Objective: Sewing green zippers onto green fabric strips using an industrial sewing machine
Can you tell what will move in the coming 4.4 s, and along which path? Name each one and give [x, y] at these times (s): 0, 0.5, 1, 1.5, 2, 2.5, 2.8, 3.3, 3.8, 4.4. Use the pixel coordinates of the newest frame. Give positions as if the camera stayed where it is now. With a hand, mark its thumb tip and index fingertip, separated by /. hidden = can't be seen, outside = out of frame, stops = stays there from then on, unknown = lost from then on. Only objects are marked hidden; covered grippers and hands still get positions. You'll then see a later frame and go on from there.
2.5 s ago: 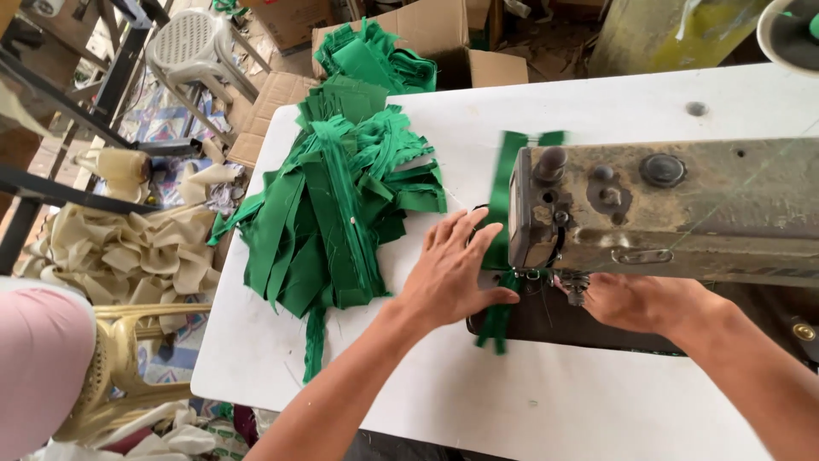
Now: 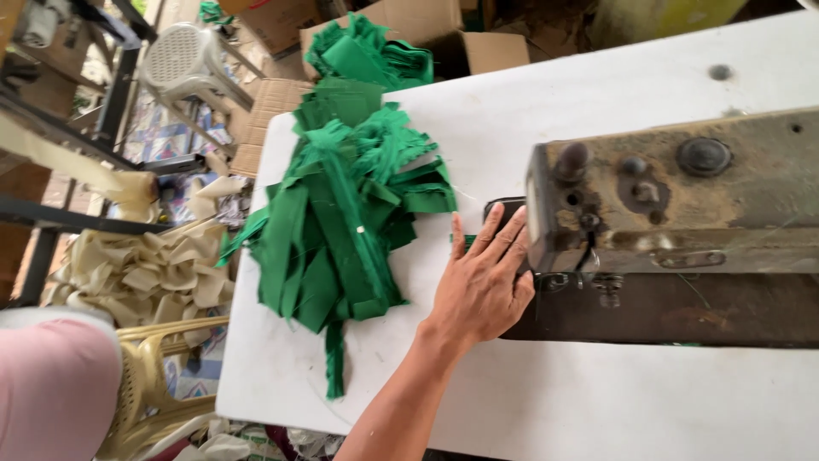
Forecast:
green fabric panel with zipper: [527, 256] [634, 287] stops
green fabric panel with zipper: [349, 241] [349, 241] [320, 230] [480, 404] [470, 378] [499, 421] [529, 457] [575, 444] outside [556, 445]
left hand: [523, 277]/[530, 226] [336, 186]/[293, 157] [319, 267]/[310, 286] [426, 397]/[409, 381] [431, 375]/[424, 354] [468, 434]/[469, 421] [469, 458]/[432, 406] [522, 448]/[510, 397] outside outside

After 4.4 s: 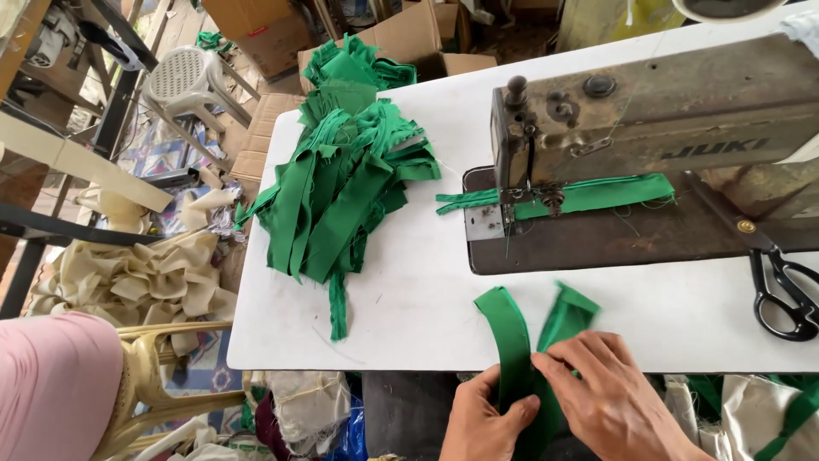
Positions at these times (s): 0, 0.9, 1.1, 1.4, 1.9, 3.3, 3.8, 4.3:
green fabric panel with zipper: [535, 365] [530, 385] [537, 372] [537, 383] [537, 410] [520, 378] [517, 368] [536, 359]
left hand: [537, 397]/[541, 377] [536, 413]/[533, 366] [550, 365]/[540, 355] [547, 368]/[541, 357] [540, 412]/[540, 407] [520, 364]/[517, 375] [510, 333]/[505, 329] [512, 314]/[513, 319]
right hand: [553, 377]/[535, 361] [554, 366]/[536, 338] [577, 366]/[551, 335] [578, 374]/[555, 357] [551, 366]/[543, 395] [551, 346]/[541, 354] [518, 377]/[508, 362] [535, 361]/[520, 356]

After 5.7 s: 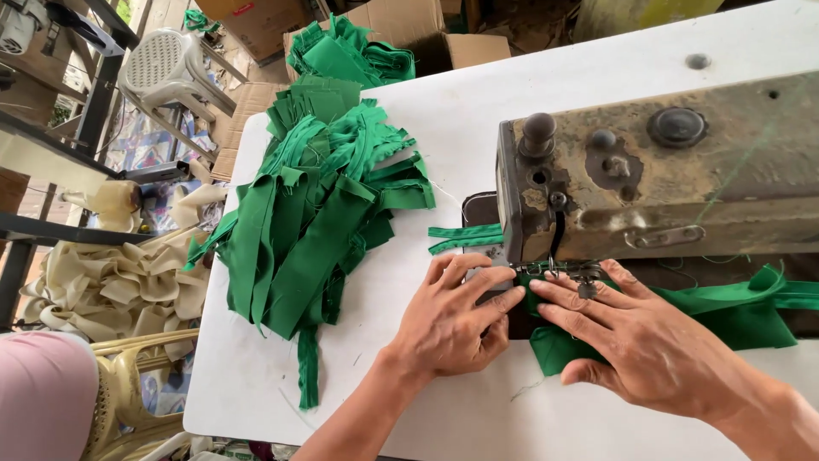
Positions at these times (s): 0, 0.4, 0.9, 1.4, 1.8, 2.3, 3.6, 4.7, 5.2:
green fabric panel with zipper: [678, 318] [682, 302] [682, 299] [671, 296] [680, 296] [674, 298] [670, 292] [672, 294] [649, 294]
left hand: [500, 309]/[523, 291] [504, 314]/[519, 280] [507, 310]/[517, 279] [518, 332]/[530, 290] [526, 340]/[531, 290] [526, 336]/[531, 286] [526, 325]/[535, 278] stops
right hand: [559, 376]/[537, 303] [560, 370]/[543, 294] [558, 357]/[545, 287] [567, 348]/[550, 277] [564, 360]/[545, 280] [569, 353]/[545, 280] [567, 335]/[594, 297] [569, 336]/[551, 269] unknown

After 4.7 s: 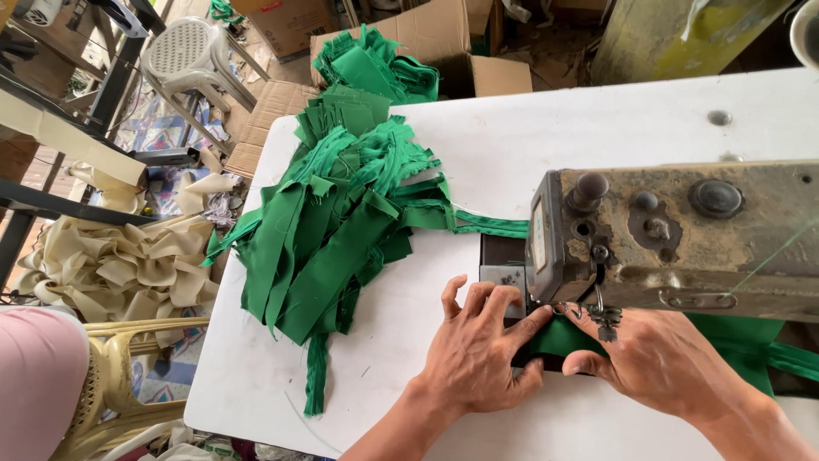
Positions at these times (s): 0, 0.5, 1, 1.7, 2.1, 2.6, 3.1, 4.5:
green fabric panel with zipper: [678, 339] [658, 338] [659, 338] [556, 401] [546, 411] [531, 397] [537, 403] [545, 394]
left hand: [540, 361]/[546, 307] [540, 354]/[546, 303] [554, 357]/[554, 310] [525, 357]/[536, 340] [522, 366]/[533, 342] [511, 364]/[526, 341] [510, 371]/[529, 340] [521, 358]/[540, 332]

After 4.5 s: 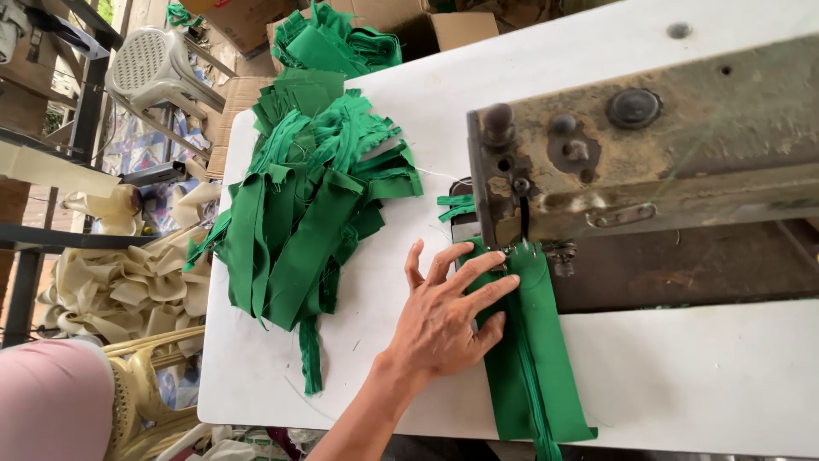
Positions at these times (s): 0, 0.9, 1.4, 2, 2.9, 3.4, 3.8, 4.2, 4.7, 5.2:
green fabric panel with zipper: [459, 205] [459, 205] [459, 205] [459, 205] [459, 205] [718, 214] [693, 241] [674, 260] stops
green fabric panel with zipper: [529, 343] [518, 339] [511, 342] [515, 338] [512, 340] [521, 335] [521, 335] [518, 335] [505, 329] [511, 321]
left hand: [499, 312]/[514, 285] [536, 398]/[537, 353] [529, 396]/[510, 322] [527, 394]/[510, 323] [511, 368]/[501, 322] [484, 110]/[539, 92] [454, 176]/[452, 149] [478, 310]/[500, 290] [481, 358]/[506, 321] [496, 351]/[515, 333]

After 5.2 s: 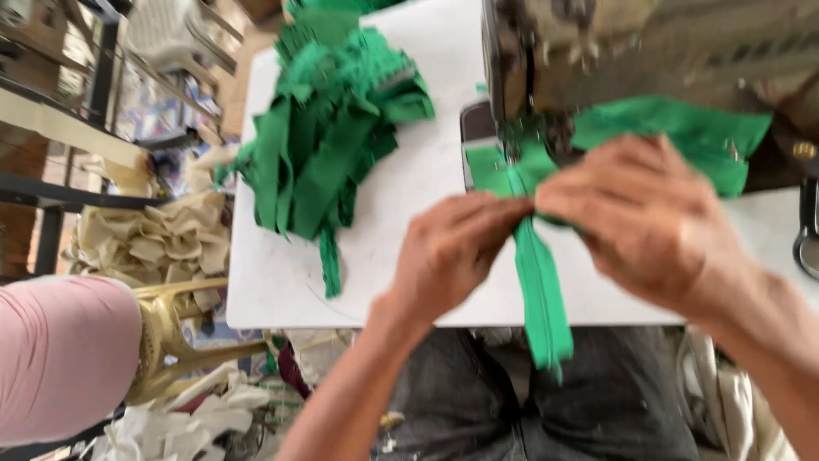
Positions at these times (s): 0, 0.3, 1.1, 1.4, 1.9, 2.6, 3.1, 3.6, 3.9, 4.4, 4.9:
green fabric panel with zipper: [525, 205] [525, 180] [519, 213] [514, 209] [519, 226] [525, 223] [503, 191] [525, 241] [521, 236] [520, 245] [521, 233]
left hand: [511, 228]/[529, 206] [509, 195]/[526, 176] [509, 213]/[519, 213] [495, 209]/[516, 210] [521, 240]/[523, 229] [518, 269]/[535, 272] [475, 199]/[492, 197] [527, 294]/[532, 301] [505, 314]/[512, 321] [504, 235]/[519, 202] [496, 215]/[516, 186]
right hand: [553, 200]/[542, 198] [558, 165]/[536, 166] [530, 234]/[525, 201] [555, 193]/[528, 207] [542, 224]/[529, 237] [534, 234]/[524, 207] [513, 184]/[511, 185] [538, 293]/[531, 272] [549, 312]/[528, 293] [553, 322]/[526, 300] [551, 302]/[524, 280]

